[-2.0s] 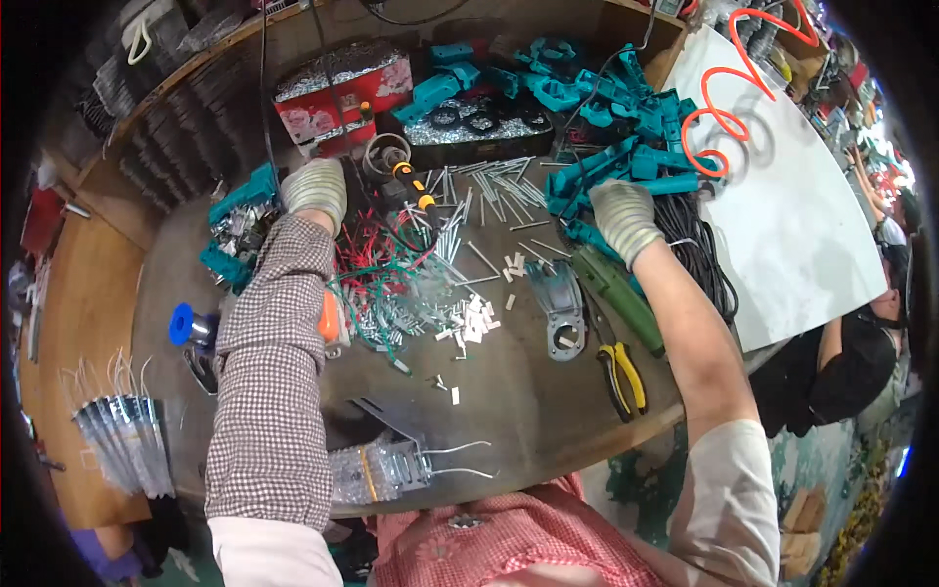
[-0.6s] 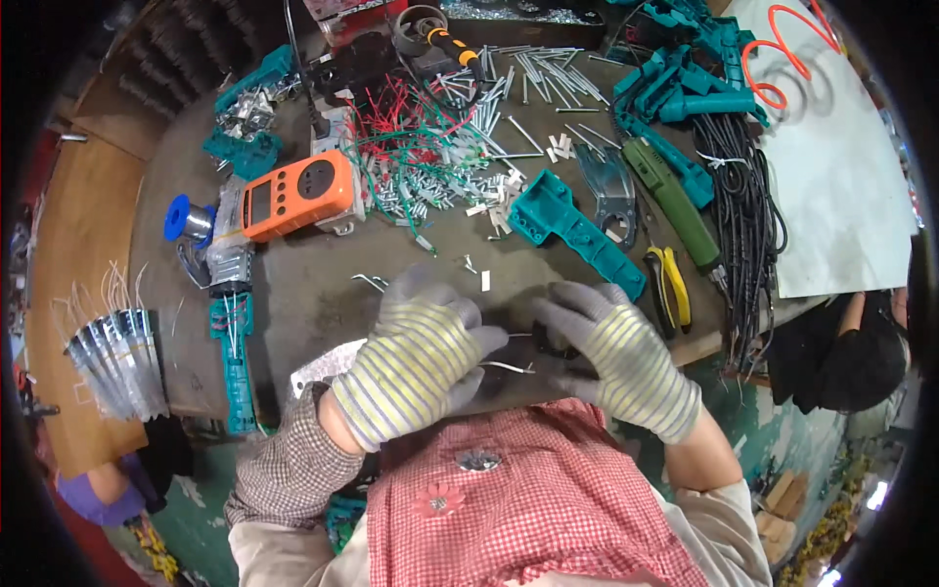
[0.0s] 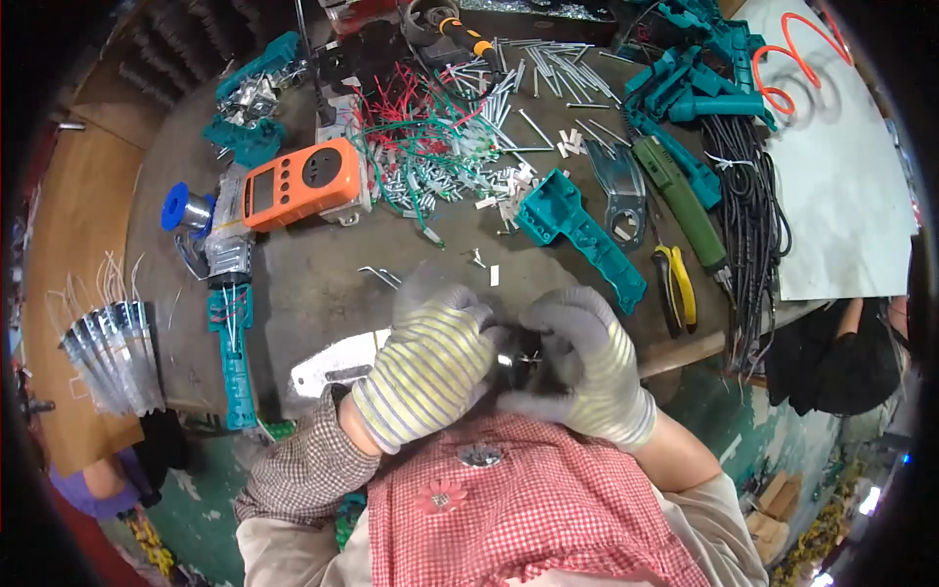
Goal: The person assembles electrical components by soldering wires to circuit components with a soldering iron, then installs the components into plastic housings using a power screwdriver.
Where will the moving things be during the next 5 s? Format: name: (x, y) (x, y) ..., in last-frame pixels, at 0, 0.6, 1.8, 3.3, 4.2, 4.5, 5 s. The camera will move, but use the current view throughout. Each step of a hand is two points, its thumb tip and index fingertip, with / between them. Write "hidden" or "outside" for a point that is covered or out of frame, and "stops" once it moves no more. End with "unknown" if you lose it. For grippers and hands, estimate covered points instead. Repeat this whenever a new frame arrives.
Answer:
plastic-wrapped metal heating plate: (349, 361) (348, 367) (388, 385) (388, 385) (388, 385) (419, 356) (329, 359)
teal plastic handle housing: (580, 235) (580, 230) (350, 228) (470, 185) (484, 257) (545, 348) (516, 336)
long silver screws: hidden hidden (524, 88) (544, 206) (488, 329) (477, 354) hidden
black plastic ring spacer: (516, 360) hidden (447, 370) hidden hidden (455, 352) (455, 356)
left hand: (486, 372)/(493, 341) (487, 378)/(498, 336) (333, 319)/(381, 226) (468, 311)/(365, 205) (434, 338)/(357, 186) (478, 399)/(459, 250) (474, 395)/(483, 276)
right hand: (515, 399)/(536, 310) (605, 274)/(630, 243) (546, 120)/(540, 100) (527, 222)/(575, 151) (530, 296)/(498, 273) (582, 375)/(551, 347) (570, 355)/(540, 330)

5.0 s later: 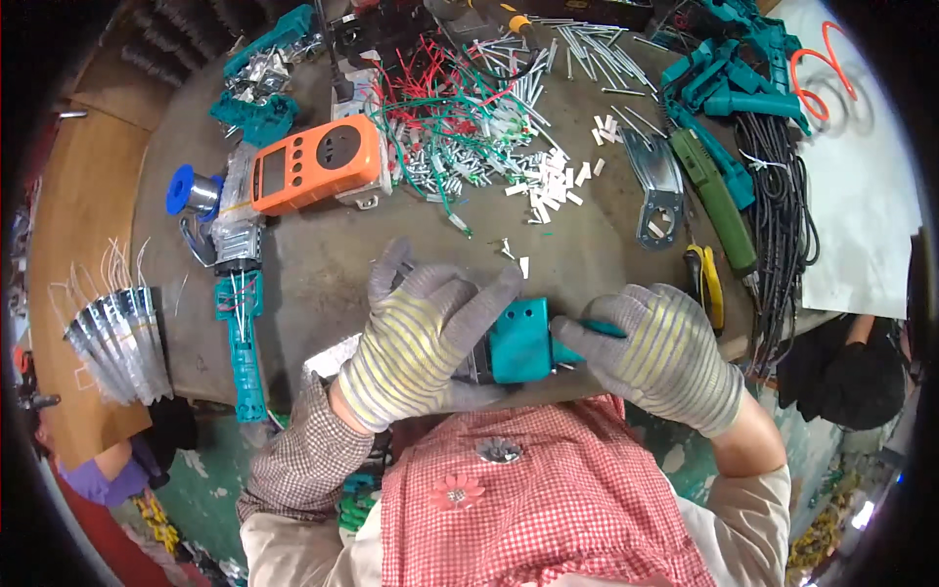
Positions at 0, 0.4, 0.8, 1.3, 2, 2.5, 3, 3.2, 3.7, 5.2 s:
plastic-wrapped metal heating plate: (345, 357) (346, 358) (345, 356) (345, 355) (345, 352) (343, 353) (339, 360) (330, 366) stops
teal plastic handle housing: (549, 340) (540, 341) (566, 331) (558, 339) (554, 337) (555, 338) (554, 341) (557, 339) (561, 335) (562, 327)
green power screwdriver: (716, 203) (716, 203) (729, 188) (692, 292) (691, 296) (692, 299) (693, 290) (697, 290) (694, 281) (709, 339)
black plastic ring spacer: (482, 360) (480, 360) (479, 360) (476, 362) (478, 359) (480, 358) (484, 348) (486, 345) (485, 332) (476, 350)
left hand: (497, 394)/(514, 272) (500, 396)/(509, 281) (501, 394)/(516, 279) (501, 393)/(515, 279) (500, 390)/(510, 272) (504, 388)/(512, 269) (508, 397)/(512, 270) (479, 411)/(472, 328) (458, 379)/(480, 363) (472, 393)/(442, 308)
right hand: (599, 359)/(571, 331) (608, 335)/(593, 299) (736, 246)/(754, 198) (771, 262)/(745, 241) (770, 268)/(737, 245) (771, 265)/(740, 248) (769, 254)/(739, 234) (770, 258)/(740, 235) (762, 244)/(740, 231) (799, 324)/(764, 291)

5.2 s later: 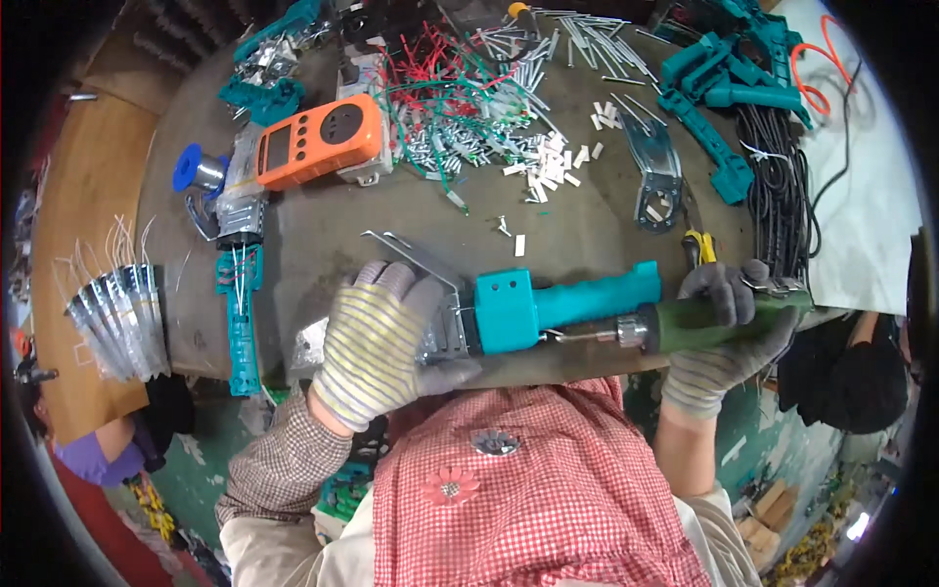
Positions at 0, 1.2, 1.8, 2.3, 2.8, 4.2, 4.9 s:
plastic-wrapped metal heating plate: (323, 342) (334, 338) (357, 338) (91, 232) (150, 214) stops
teal plastic handle housing: (558, 305) (558, 308) (596, 314) hidden (128, 322) (148, 321) (148, 321)
green power screwdriver: (707, 321) (695, 331) (717, 175) (718, 175) hidden (723, 202) (723, 202)
plastic-wrapped metal heating plate: hidden hidden hidden hidden hidden (405, 310) (348, 331)
bent metal stand bracket: hidden hidden hidden hidden hidden (628, 216) (596, 245)
black plastic ring spacer: (471, 326) (475, 323) (184, 304) hidden (134, 266) (145, 269) (145, 269)
left hand: (466, 371)/(438, 283) (493, 356)/(455, 281) (523, 323)/(522, 281) unknown
right hand: (799, 308)/(763, 273) (765, 319)/(744, 290) (720, 210)/(741, 156) (721, 215)/(740, 154) (677, 124)/(677, 109) (657, 222)/(650, 202) (621, 258)/(611, 238)

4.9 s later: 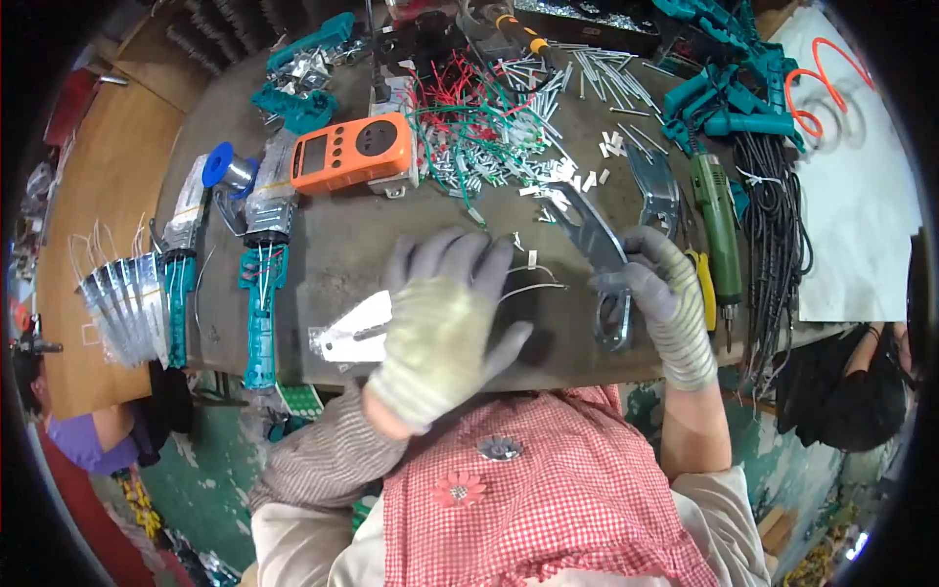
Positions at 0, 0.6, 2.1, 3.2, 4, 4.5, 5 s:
plastic-wrapped metal heating plate: (367, 329) (342, 331) (356, 332) (363, 330) (335, 336) stops
bent metal stand bracket: (599, 257) (462, 283) (406, 241) (393, 244) hidden hidden hidden
teal plastic handle housing: (751, 125) (751, 125) (751, 125) (751, 125) (666, 220) (431, 168) (437, 183)
left hand: (500, 325)/(501, 286) (508, 341)/(490, 281) (496, 338)/(503, 291) (495, 334)/(511, 307) (563, 291)/(547, 166) (403, 243)/(435, 201) (390, 265)/(448, 186)
right hand: (620, 267)/(612, 252) (509, 296)/(501, 262) (580, 231)/(591, 185) (760, 128)/(783, 120) (759, 228)/(773, 141) (611, 100)/(604, 97) (588, 92)/(585, 83)

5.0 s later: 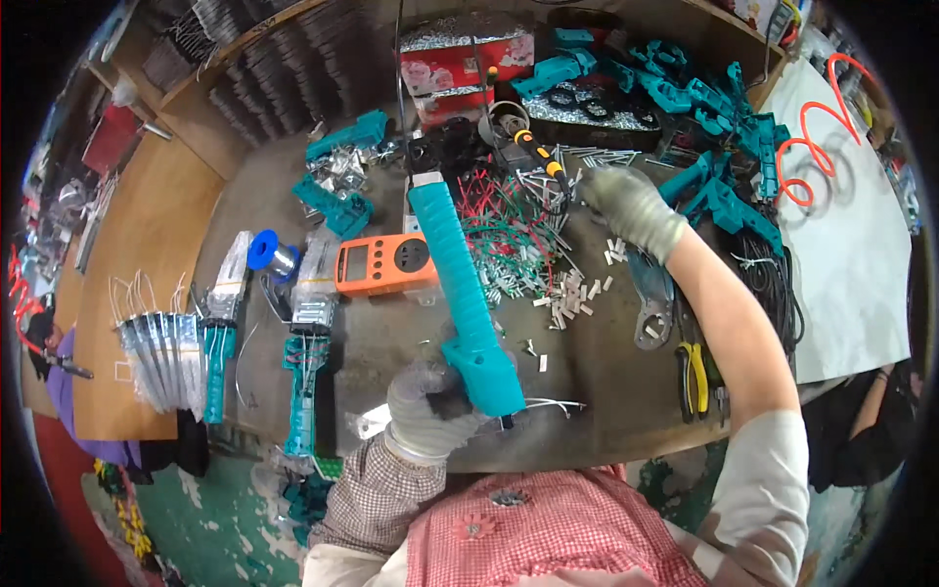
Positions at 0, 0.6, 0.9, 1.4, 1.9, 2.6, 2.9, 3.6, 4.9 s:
green power screwdriver: (706, 315) (706, 315) (706, 315) (706, 315) (706, 315) (706, 315) (706, 315) (706, 315) (666, 346)
teal plastic handle housing: (467, 305) (531, 306) (557, 322) (549, 298) (553, 310) (571, 399) (568, 394) (552, 394) (555, 396)
long silver screws: (581, 179) (589, 332) (581, 339) (531, 352) (524, 379) (517, 403) (511, 402) hidden hidden
left hand: (432, 378)/(475, 311) (516, 397)/(476, 308) (520, 397)/(469, 305) (508, 385)/(442, 302) (505, 390)/(437, 304) (514, 444)/(515, 339) (512, 448)/(511, 339) (507, 440)/(508, 341) (515, 437)/(513, 344)
right hand: (595, 203)/(592, 195) (602, 323)/(607, 302) (592, 330)/(593, 318) (536, 357)/(542, 337) (561, 327)/(574, 308) (605, 412)/(579, 392) (602, 403)/(576, 384) (650, 356)/(646, 320) (730, 308)/(692, 296)

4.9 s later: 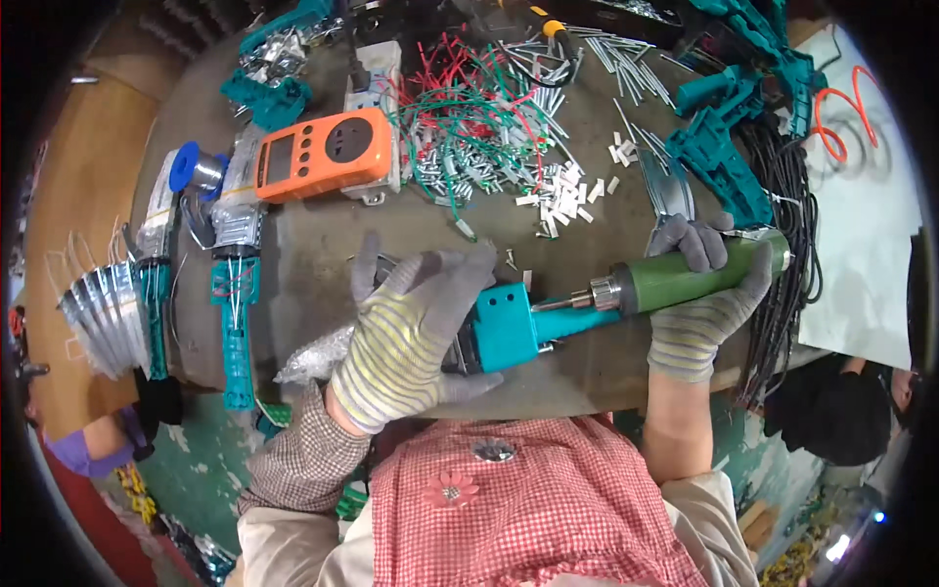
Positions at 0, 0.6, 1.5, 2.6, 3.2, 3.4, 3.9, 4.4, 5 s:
green power screwdriver: (687, 277) (687, 264) (686, 257) (690, 327) (695, 333) (685, 323) (725, 226) (724, 251) (724, 251)
plastic-wrapped metal heating plate: (326, 354) (314, 364) (323, 360) (316, 365) (311, 370) (304, 375) (376, 392) (375, 363) (374, 390)
bent metal stand bracket: hidden (425, 286) (430, 279) (419, 282) (430, 270) (419, 269) (417, 371) (456, 414) (455, 415)
teal plastic handle housing: (543, 324) (556, 315) (569, 315) (557, 311) (574, 306) (565, 303) (564, 334) (563, 323) (559, 325)
left hand: (491, 379)/(491, 256) (441, 370)/(463, 352) (440, 372)/(480, 355) (473, 377)/(438, 307) (485, 374)/(445, 304) (480, 374)/(440, 305) (405, 398)/(412, 340) (424, 392)/(436, 365) (438, 166)/(439, 156)
right hand: (770, 248)/(729, 222) (762, 224)/(729, 209) (751, 213)/(726, 199) (766, 316)/(739, 288) (754, 321)/(738, 294) (762, 289)/(735, 261) (733, 267)/(749, 212) (534, 173)/(527, 148) (588, 216)/(581, 188)

